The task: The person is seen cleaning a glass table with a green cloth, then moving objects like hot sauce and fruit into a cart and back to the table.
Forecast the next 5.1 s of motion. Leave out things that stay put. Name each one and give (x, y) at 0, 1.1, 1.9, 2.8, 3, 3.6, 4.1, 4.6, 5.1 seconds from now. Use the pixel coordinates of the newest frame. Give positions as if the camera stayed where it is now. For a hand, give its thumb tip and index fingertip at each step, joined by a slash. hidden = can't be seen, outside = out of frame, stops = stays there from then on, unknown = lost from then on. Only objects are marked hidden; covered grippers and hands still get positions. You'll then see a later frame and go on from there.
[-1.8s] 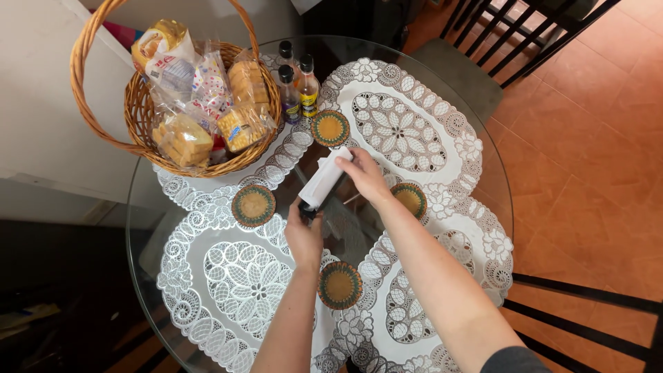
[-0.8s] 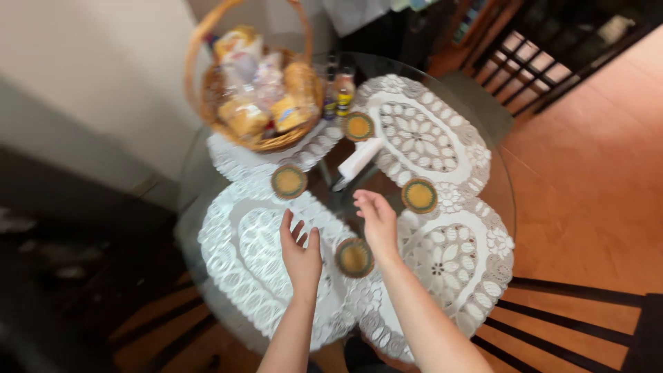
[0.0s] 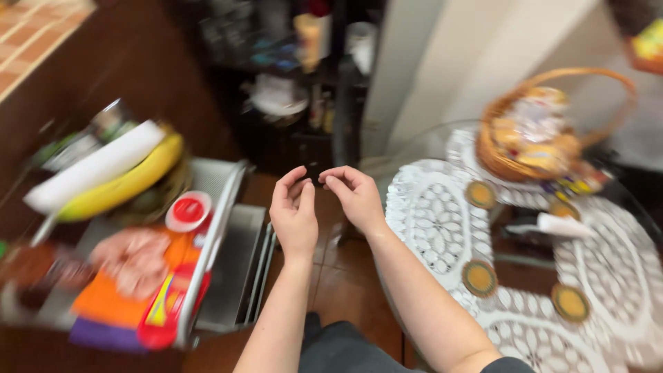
red shaker with white rim: (189, 211) (180, 212) (309, 213) (531, 265) (526, 263) (516, 256) stops
red oval container with matchbox on top: (171, 304) (171, 304) (171, 304) (171, 304) (171, 304) (171, 304) (171, 304) (171, 304) (124, 276)
left hand: (309, 185)/(302, 170) (109, 263)/(113, 253) (312, 223)/(294, 190) (512, 273)/(506, 258) (509, 274)/(506, 261) (460, 250)/(460, 237) (201, 247)/(202, 236) (150, 339)/(110, 293) (122, 318)/(87, 272)
right hand: (330, 178)/(323, 176) (187, 234)/(198, 186) (302, 232)/(324, 192) (508, 270)/(548, 261) (504, 267)/(543, 259) (477, 237)/(514, 223) (237, 229)/(241, 210) (151, 320)/(162, 256) (109, 281)/(131, 230)

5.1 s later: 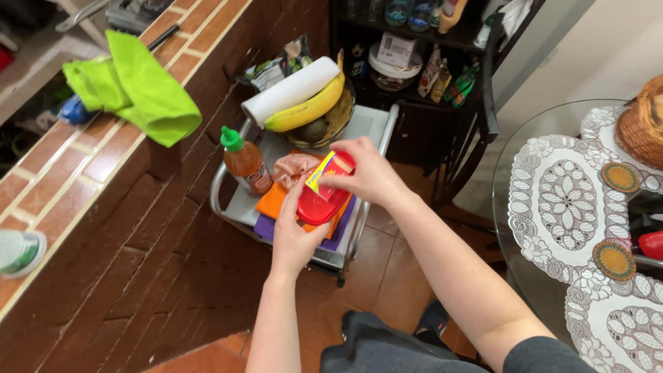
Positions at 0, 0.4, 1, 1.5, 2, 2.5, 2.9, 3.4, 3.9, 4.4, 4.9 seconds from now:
red oval container with matchbox on top: (325, 188) (429, 170) outside outside outside outside outside stops
hot sauce bottle with green cap: (246, 163) (246, 163) (246, 163) (246, 163) (246, 163) (246, 163) (246, 163) (246, 163) (246, 163) (212, 155) (168, 167)
left hand: (330, 222)/(304, 177) (438, 200)/(412, 150) (659, 229)/outside outside outside outside outside (452, 124)/(441, 86) (254, 187)/(234, 164) (167, 205)/(138, 188) outside
right hand: (323, 187)/(334, 147) (442, 153)/(453, 140) outside outside outside outside outside (439, 116)/(440, 102) (248, 171)/(250, 139) (195, 176)/(210, 124) (143, 190)/(152, 137)

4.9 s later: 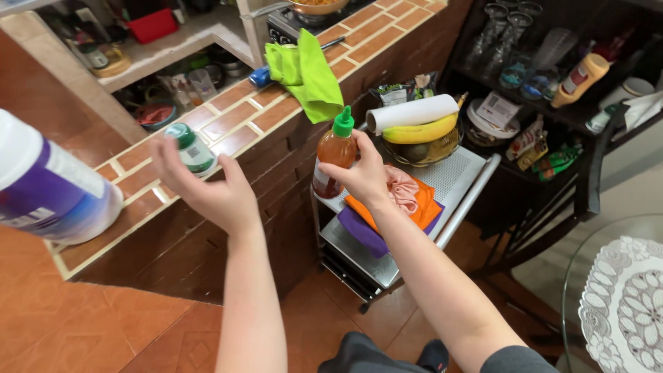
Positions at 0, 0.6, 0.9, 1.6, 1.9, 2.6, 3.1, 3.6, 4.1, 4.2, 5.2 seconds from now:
hot sauce bottle with green cap: (336, 155) (361, 168) (486, 165) outside outside outside outside outside outside outside outside
spice shaker with dark green lid: (191, 149) (283, 127) (436, 131) outside outside outside outside outside outside outside outside
left hand: (217, 156)/(169, 136) (305, 130)/(271, 105) (458, 142)/(442, 104) outside outside outside outside outside outside outside outside
right hand: (322, 166)/(341, 132) (348, 182)/(367, 143) (466, 179)/(500, 142) outside outside outside outside outside outside outside outside

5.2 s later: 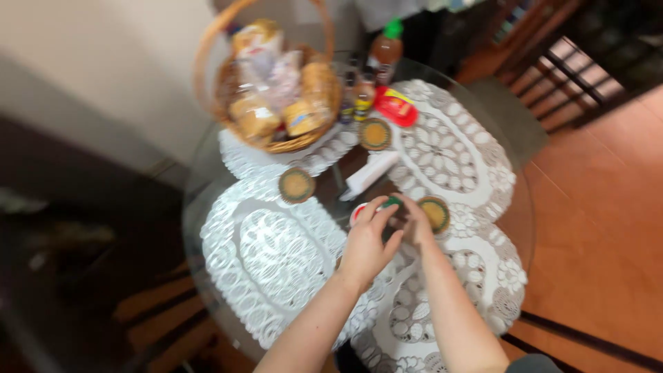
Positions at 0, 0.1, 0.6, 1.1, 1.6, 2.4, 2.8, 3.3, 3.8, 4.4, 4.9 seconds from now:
spice shaker with dark green lid: (393, 208) (361, 197) stops
white paper towel roll: hidden hidden outside outside outside outside outside (191, 156) (224, 139) (211, 131) (211, 131)
left hand: (400, 235)/(394, 207) (380, 244)/(374, 218) outside outside outside outside outside (142, 254)/(98, 220) (173, 232)/(155, 209) (141, 249)/(127, 226) outside
right hand: (406, 200)/(397, 193) (400, 209)/(402, 191) (125, 366)/(116, 359) outside outside outside outside (180, 173)/(188, 138) (215, 151)/(228, 118) (168, 170)/(188, 122) outside

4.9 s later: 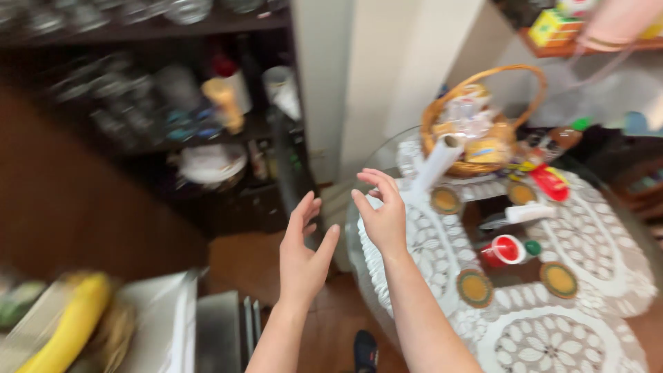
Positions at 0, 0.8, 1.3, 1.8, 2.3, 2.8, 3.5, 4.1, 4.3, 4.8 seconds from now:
dark avocado: (124, 335) (124, 335) (123, 321) (123, 304) (106, 307) (102, 308) (76, 336) (59, 360) (72, 364) outside
bunch of yellow bananas: (70, 321) (70, 321) (87, 321) (86, 325) (107, 343) (117, 341) (78, 363) stops
left hand: (336, 229)/(311, 194) outside (44, 368)/(27, 370) (29, 371)/(41, 366) (75, 358)/(59, 355) (92, 350)/(86, 351) (40, 371)/(38, 343) outside/(18, 358) outside/(36, 357) outside/(49, 364)
right hand: (355, 193)/(360, 176) (102, 304)/(98, 275) outside/(124, 309) (76, 356)/(105, 311) (66, 315)/(72, 311) (73, 308)/(73, 305) (45, 362)/(42, 330) outside/(27, 347) outside/(47, 349) outside/(72, 364)

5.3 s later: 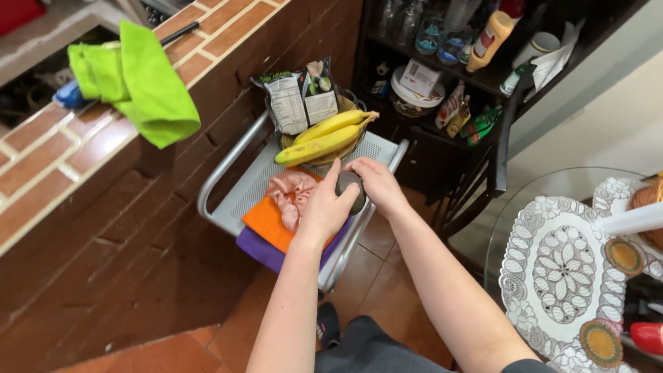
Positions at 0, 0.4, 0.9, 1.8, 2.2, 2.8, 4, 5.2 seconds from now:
dark avocado: (350, 192) (323, 213) (153, 223) outside outside hidden hidden hidden
bunch of yellow bananas: (325, 139) (325, 139) (325, 139) (325, 139) (325, 139) (325, 139) (347, 125) (571, 229)
small wire and wicker fruit basket: (324, 138) (324, 138) (324, 138) (324, 138) (324, 138) (324, 138) (346, 126) (574, 230)
black and green snack bag: (298, 97) (298, 97) (298, 97) (298, 97) (298, 97) (298, 97) (324, 71) (604, 190)
left hand: (354, 187)/(335, 159) (323, 204)/(315, 186) (139, 215)/(135, 192) outside (184, 205)/(167, 183) (286, 153)/(259, 144) (300, 109)/(310, 99) (556, 192)/(553, 187)
right hand: (355, 164)/(346, 169) (335, 163)/(326, 183) (161, 229)/(175, 212) (88, 242)/(94, 229) (213, 218)/(214, 211) (363, 158)/(366, 148) (382, 109)/(380, 124) (597, 247)/(588, 251)

